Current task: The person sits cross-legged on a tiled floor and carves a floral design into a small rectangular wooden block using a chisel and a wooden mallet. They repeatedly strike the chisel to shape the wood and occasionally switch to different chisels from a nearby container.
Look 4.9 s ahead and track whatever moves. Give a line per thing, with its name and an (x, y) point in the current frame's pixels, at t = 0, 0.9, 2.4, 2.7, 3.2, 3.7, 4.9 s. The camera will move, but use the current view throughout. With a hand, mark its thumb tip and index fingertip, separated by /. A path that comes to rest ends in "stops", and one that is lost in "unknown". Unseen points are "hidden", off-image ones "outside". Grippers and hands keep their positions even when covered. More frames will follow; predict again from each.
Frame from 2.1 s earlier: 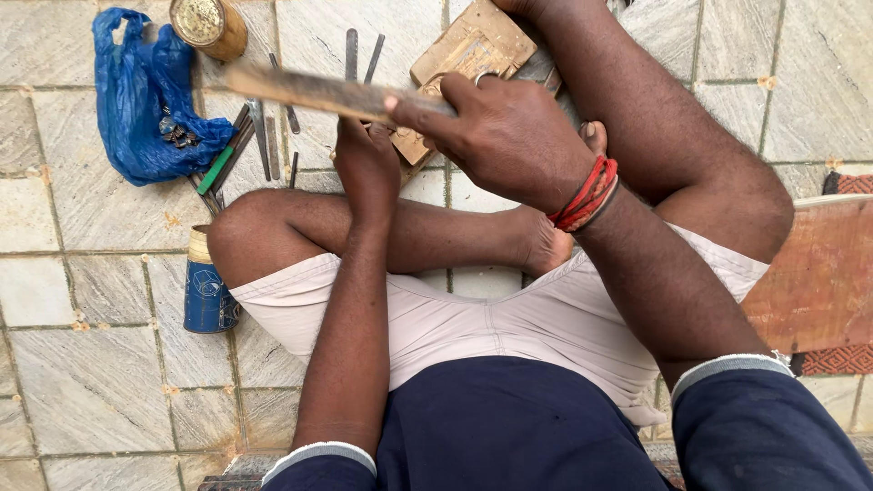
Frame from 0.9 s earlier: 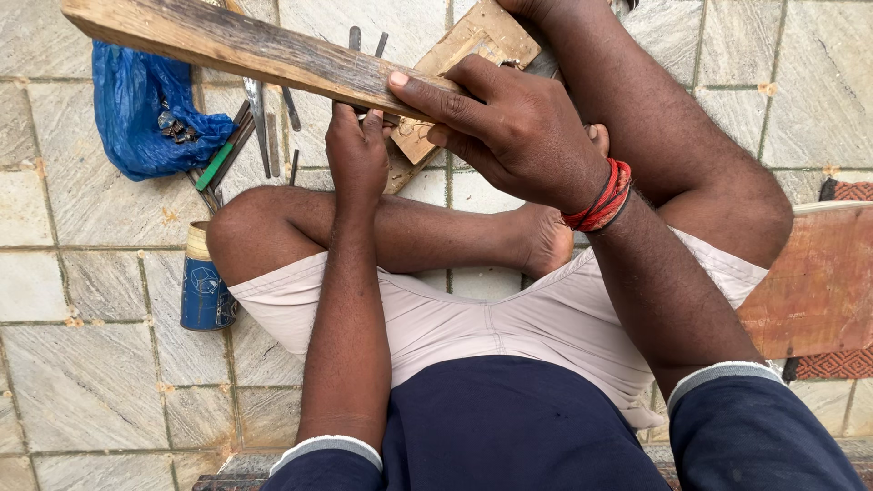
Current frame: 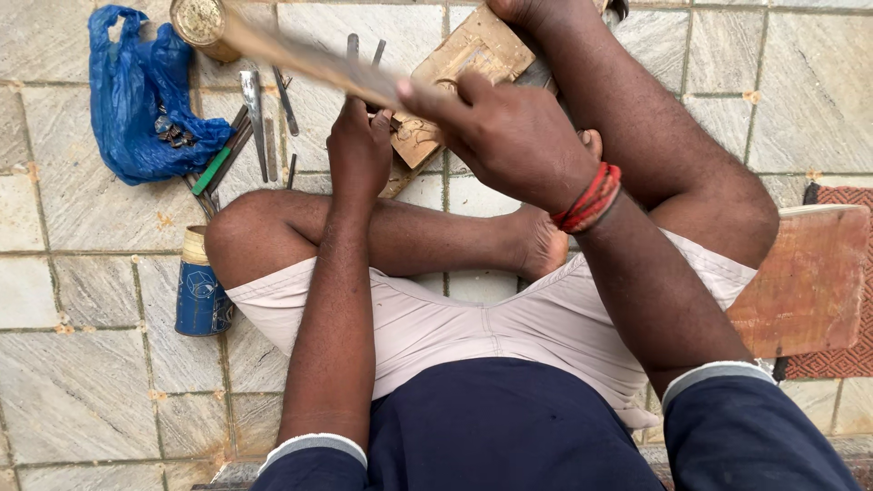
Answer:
long wooden mallet stick: (334, 71) (377, 57) (360, 133) (455, 53) (487, 70) (460, 78) (364, 107)
thin dark metal chisel: hidden (357, 138) hidden (378, 113) (389, 105) (392, 107) hidden
left hand: (384, 113)/(374, 101) (372, 131)/(370, 125) (393, 139)/(386, 126) (397, 127)/(395, 118) (401, 125)/(401, 118) (400, 126)/(402, 120) (389, 155)/(393, 150)
right hand: (435, 133)/(404, 82) (485, 152)/(470, 95) (450, 175)/(415, 137) (512, 144)/(511, 83) (537, 161)/(541, 109) (520, 176)/(524, 120) (459, 212)/(450, 166)

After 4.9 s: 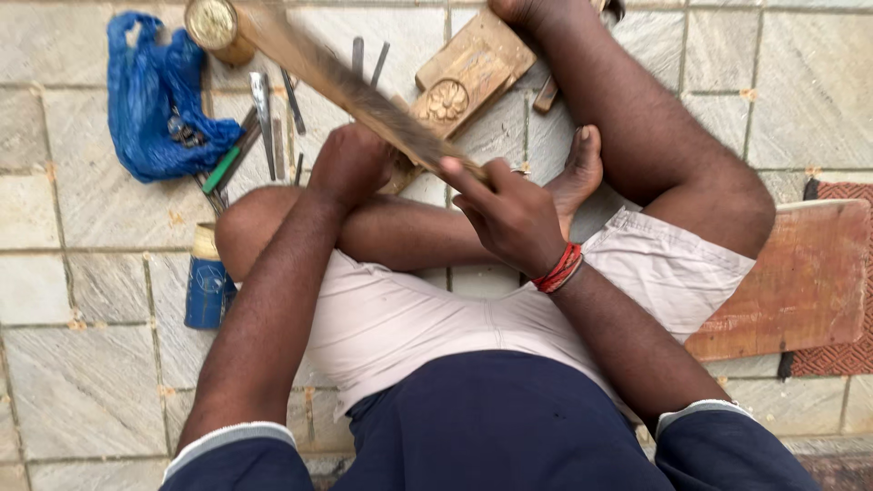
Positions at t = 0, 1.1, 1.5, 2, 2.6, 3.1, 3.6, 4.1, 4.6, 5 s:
long wooden mallet stick: (362, 98) (511, 77) (390, 77) (469, 69) (465, 70) (393, 79) (466, 64) (453, 71) (390, 71) (464, 66)
left hand: (387, 150)/(390, 146) (404, 128)/(400, 119) (407, 137)/(403, 129) (403, 122)/(399, 112) (404, 124)/(399, 120) (416, 138)/(408, 126) (405, 122)/(398, 114) (409, 123)/(399, 117) (412, 138)/(404, 135) (407, 121)/(396, 116)
right hand: (454, 203)/(444, 155) (519, 188)/(541, 130) (466, 193)/(481, 142) (500, 178)/(516, 127) (497, 187)/(515, 132) (468, 201)/(478, 156) (496, 180)/(513, 127) (489, 191)/(509, 136) (469, 195)/(479, 145) (493, 180)/(516, 121)

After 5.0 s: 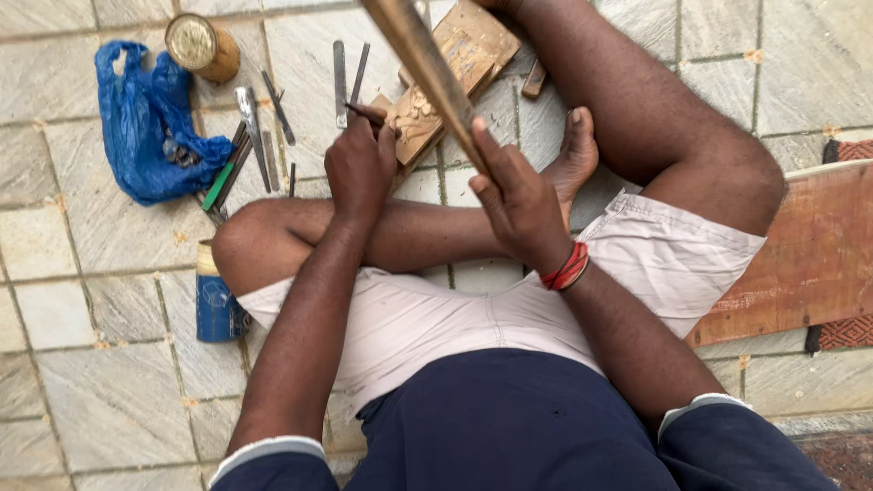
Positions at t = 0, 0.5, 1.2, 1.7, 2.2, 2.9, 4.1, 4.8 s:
long wooden mallet stick: (427, 68) (422, 64) (418, 68) (363, 105) (336, 71) (378, 64) (445, 72) (471, 75)
left hand: (390, 126)/(379, 122) (389, 123)/(377, 118) (390, 125)/(378, 118) (392, 133)/(376, 125) (392, 128)/(383, 126) (394, 128)/(385, 122) (372, 110)/(368, 114) (373, 128)/(372, 119)
right hand: (470, 179)/(485, 118) (474, 182)/(483, 124) (472, 192)/(494, 121) (455, 187)/(440, 133) (449, 181)/(443, 121) (452, 174)/(452, 113) (496, 171)/(501, 115) (504, 165)/(513, 116)

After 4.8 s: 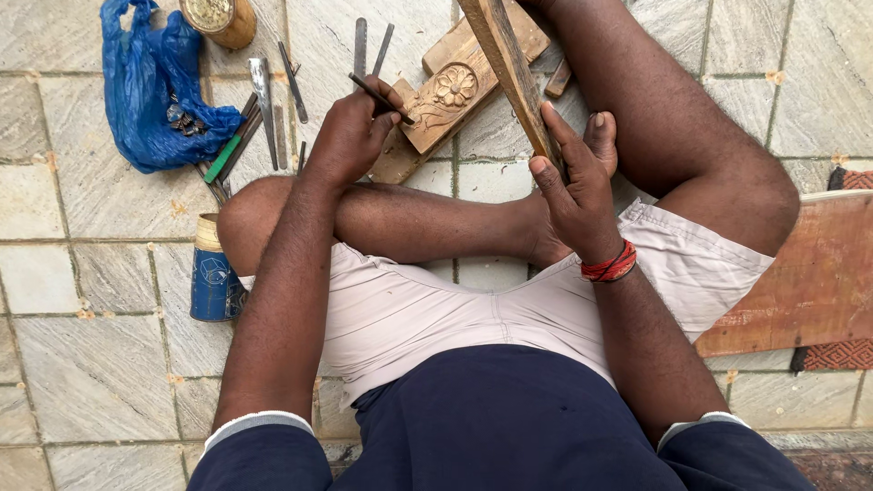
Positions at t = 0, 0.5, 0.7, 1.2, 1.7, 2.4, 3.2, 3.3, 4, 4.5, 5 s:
long wooden mallet stick: (507, 68) (485, 69) (481, 71) (477, 72) (413, 78) (505, 67) (358, 100) (375, 112) (488, 54) (434, 51) (324, 47)
thin dark metal chisel: (381, 98) (387, 89) (390, 89) (407, 98) (393, 108) (374, 120) hidden hidden (368, 112) (378, 108) (376, 109)
left hand: (396, 114)/(395, 105) (401, 111)/(402, 102) (402, 112)/(402, 104) (406, 109)/(413, 109) (411, 117)/(410, 107) (380, 109)/(397, 115) (401, 129)/(394, 119) (398, 131)/(394, 122) (375, 100)/(384, 93) (396, 108)/(396, 103) (399, 111)/(390, 109)
right hand: (532, 162)/(544, 114) (519, 169)/(531, 117) (515, 174)/(530, 115) (505, 171)/(524, 117) (477, 181)/(479, 125) (531, 157)/(546, 106) (455, 174)/(455, 101) (458, 170)/(455, 102) (514, 127)/(533, 63) (493, 136)/(506, 65) (460, 151)/(456, 93)

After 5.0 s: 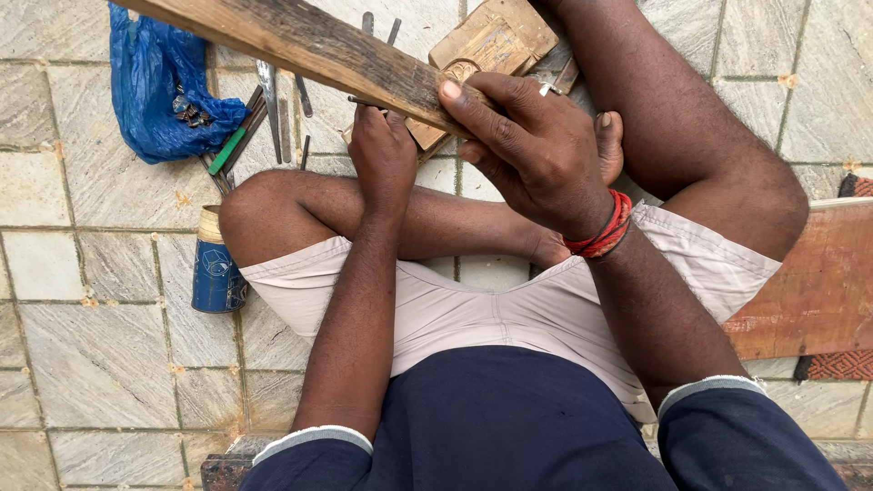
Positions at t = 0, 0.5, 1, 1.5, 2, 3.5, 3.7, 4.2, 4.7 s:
long wooden mallet stick: (307, 45) (287, 60) (352, 84) (335, 49) (346, 38) (391, 42) (405, 41) (414, 39) (365, 39)
thin dark metal chisel: (371, 105) (372, 101) (373, 97) (373, 93) (384, 81) (378, 72) (384, 71) (387, 66) (395, 80)
left hand: (395, 107)/(386, 104) (391, 106)/(382, 95) (394, 104)/(387, 99) (394, 95)/(390, 92) (400, 88)/(394, 82) (396, 81)/(397, 70) (400, 82)/(401, 72) (405, 82)/(402, 72) (406, 84)/(393, 63)
right hand: (452, 155)/(447, 96) (427, 145)/(416, 86) (444, 129)/(421, 80) (457, 126)/(439, 69) (443, 112)/(432, 60) (466, 119)/(464, 65) (467, 113)/(467, 60) (457, 108)/(455, 46) (456, 131)/(435, 69)

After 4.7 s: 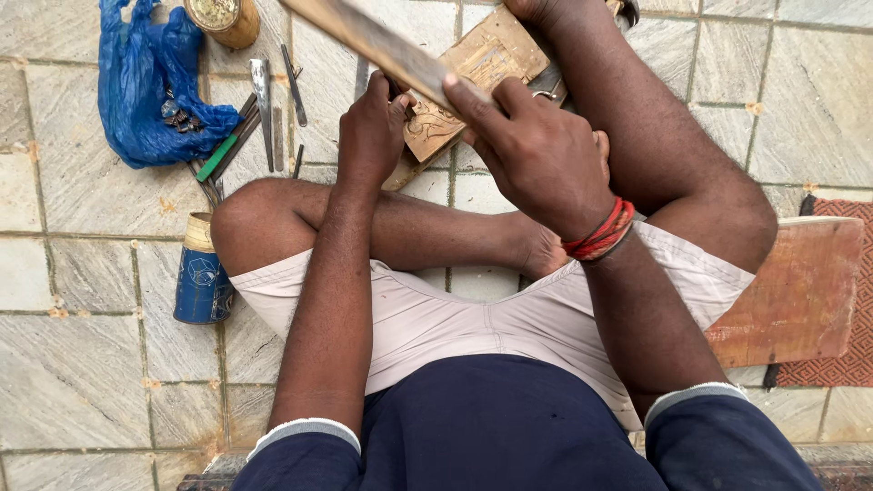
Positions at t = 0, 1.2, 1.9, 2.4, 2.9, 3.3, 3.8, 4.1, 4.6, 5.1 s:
long wooden mallet stick: (382, 48) (513, 79) (537, 36) (566, 24) (562, 28) (557, 33) (550, 33) (552, 32) (560, 27) (587, 31)
thin dark metal chisel: (396, 93) (340, 64) (303, 181) (306, 179) (312, 129) (313, 119) hidden hidden hidden (305, 114)
flat grey steel chisel: (362, 75) (362, 75) (362, 75) (362, 75) (362, 75) (362, 75) (362, 75) (326, 34) (337, 49) (337, 49)
left hand: (406, 96)/(393, 77) (347, 89)/(344, 77) (348, 172)/(360, 165) (290, 192)/(282, 186) (312, 138)/(299, 146) (314, 128)/(304, 134) (359, 93)/(341, 98) (332, 66)/(325, 76) (316, 68)/(313, 67) (358, 90)/(358, 98)
right hand: (463, 138)/(448, 79) (538, 164)/(550, 130) (558, 148)/(564, 109) (567, 139)/(574, 102) (566, 142)/(572, 106) (565, 144)/(571, 110) (560, 146)/(566, 111) (561, 146)/(568, 110) (563, 143)/(572, 108) (584, 150)/(594, 112)

